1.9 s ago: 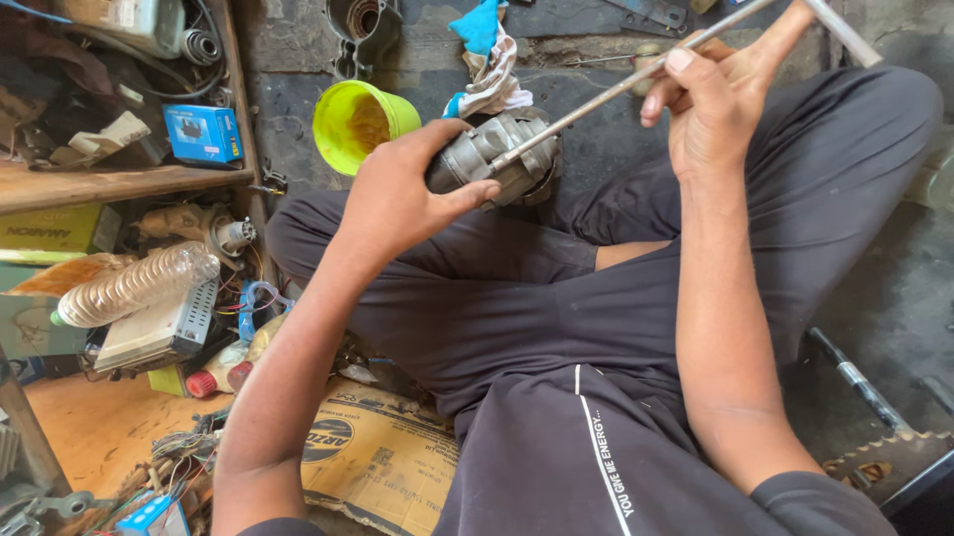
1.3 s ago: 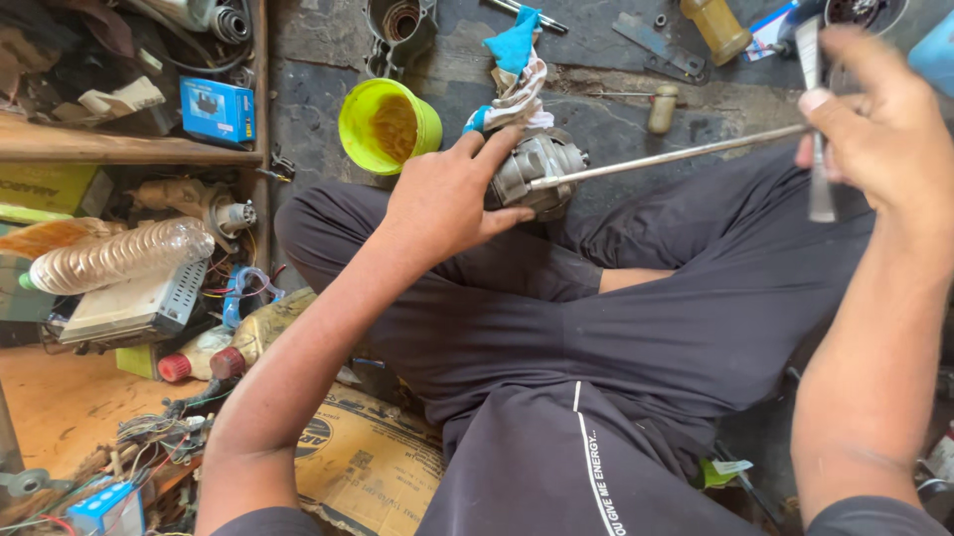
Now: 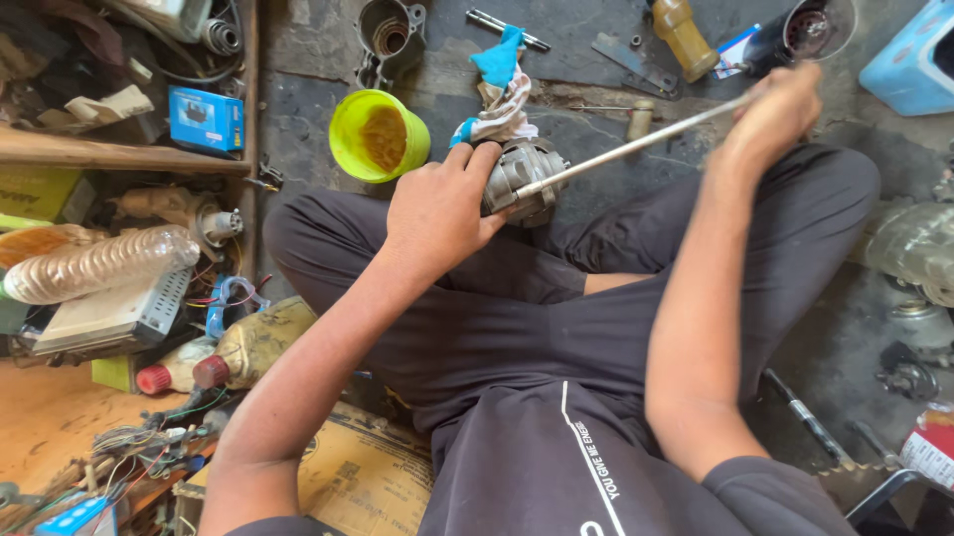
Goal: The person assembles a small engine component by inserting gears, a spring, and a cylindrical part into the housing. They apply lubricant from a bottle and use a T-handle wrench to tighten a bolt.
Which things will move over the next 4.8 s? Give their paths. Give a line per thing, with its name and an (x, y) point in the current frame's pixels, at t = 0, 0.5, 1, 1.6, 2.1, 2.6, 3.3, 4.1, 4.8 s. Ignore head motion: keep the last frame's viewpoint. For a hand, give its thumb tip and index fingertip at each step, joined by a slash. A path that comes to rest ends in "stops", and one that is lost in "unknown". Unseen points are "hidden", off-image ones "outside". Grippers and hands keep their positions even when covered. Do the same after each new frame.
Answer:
metal T-handle wrench: (653, 138) (657, 128) (652, 155) (656, 139) (664, 143) (661, 149) (668, 158) (667, 127) (682, 135)
left hand: (505, 216)/(492, 151) (507, 216)/(495, 148) (511, 220)/(496, 155) (510, 217)/(496, 155) (512, 230)/(491, 151) (508, 223)/(498, 169) (503, 198)/(511, 159) (509, 192)/(524, 155) (511, 196)/(520, 166)
right hand: (797, 44)/(755, 74) (836, 41)/(797, 48) (776, 95)/(768, 86) (835, 33)/(768, 88) (812, 46)/(803, 15) (842, 91)/(795, 67) (812, 57)/(778, 108) (879, 63)/(807, 96) (859, 30)/(811, 98)

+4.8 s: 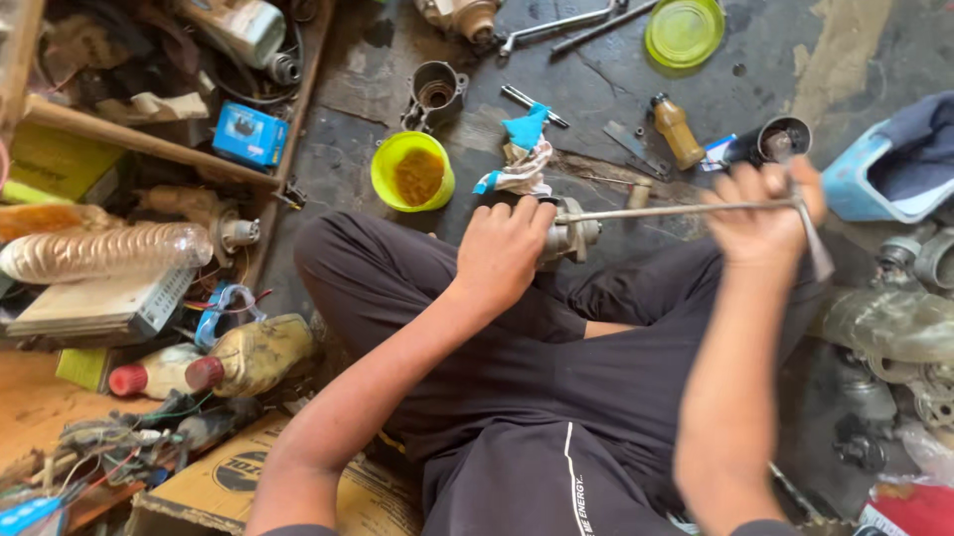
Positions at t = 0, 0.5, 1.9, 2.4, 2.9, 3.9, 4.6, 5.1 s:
metal T-handle wrench: (680, 210) (686, 188) (669, 193) (666, 221) (665, 204) (670, 205) (683, 221) (677, 219)
left hand: (533, 240)/(546, 214) (529, 245)/(545, 216) (530, 255)/(541, 215) (525, 253)/(544, 219) (527, 259)/(540, 212) (526, 249)/(543, 208) (527, 255)/(555, 202) (537, 265)/(549, 212)
right hand: (820, 148)/(786, 192) (814, 137)/(807, 128) (822, 163)/(794, 144) (764, 190)/(760, 179) (839, 172)/(792, 167) (799, 152)/(786, 173) (850, 192)/(809, 209) (852, 216)/(798, 210)

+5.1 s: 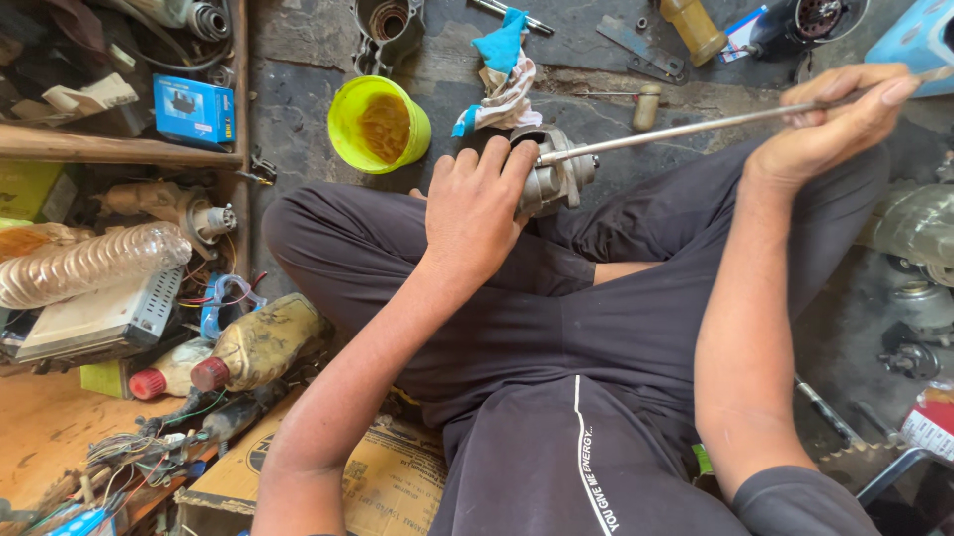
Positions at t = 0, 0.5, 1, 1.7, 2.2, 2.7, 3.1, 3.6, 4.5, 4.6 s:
metal T-handle wrench: (689, 128) (685, 112) (688, 117) (693, 119) (718, 167) (688, 164) (679, 148) (690, 163) (724, 152) (709, 140)
left hand: (527, 212)/(531, 150) (521, 206)/(530, 149) (526, 206)/(540, 141) (520, 178)/(527, 145) (553, 206)/(535, 132) (543, 200)/(535, 128) (538, 200)/(534, 129) (533, 188)/(536, 137) (552, 200)/(543, 132) (553, 198)/(543, 132)
right hand: (912, 96)/(839, 96) (931, 84)/(832, 91) (942, 61)/(840, 72) (870, 35)/(848, 51) outside/(884, 132) (913, 143)/(840, 145) (889, 100)/(816, 123) (902, 126)/(840, 140) outside/(896, 124) (942, 104)/(865, 132)

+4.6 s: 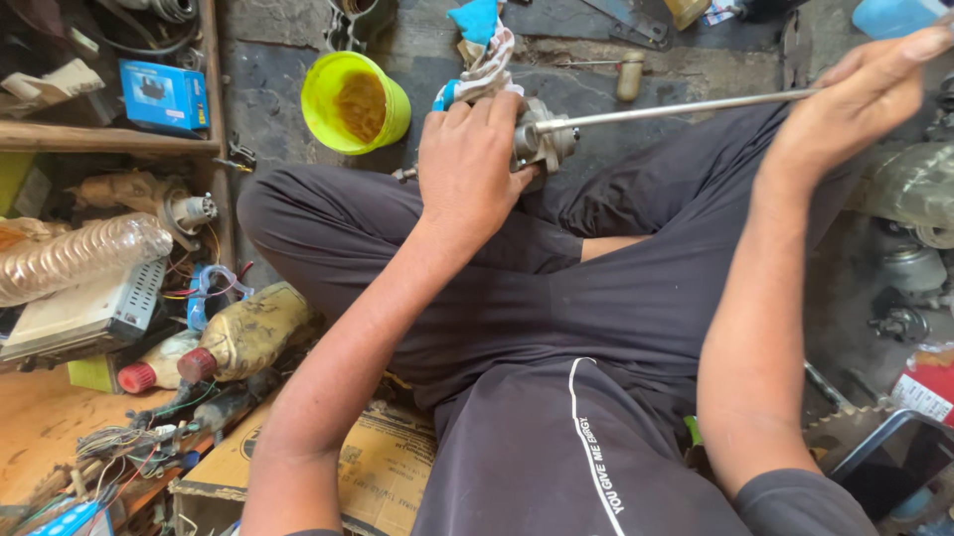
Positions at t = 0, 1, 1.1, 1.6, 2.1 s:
metal T-handle wrench: (692, 107) (672, 92) (672, 94) (678, 105) (728, 74)
grey metal starter motor assembly: (520, 137) (512, 154) (512, 154) (513, 138) (526, 124)
left hand: (534, 172)/(519, 102) (522, 139)/(524, 107) (523, 137)/(525, 108) (532, 167)/(538, 133) (522, 161)/(527, 94)
right hand: (924, 58)/(848, 92) (874, 36)/(812, 31) (880, 31)/(846, 2) outside/(775, 46) outside/(895, 72)

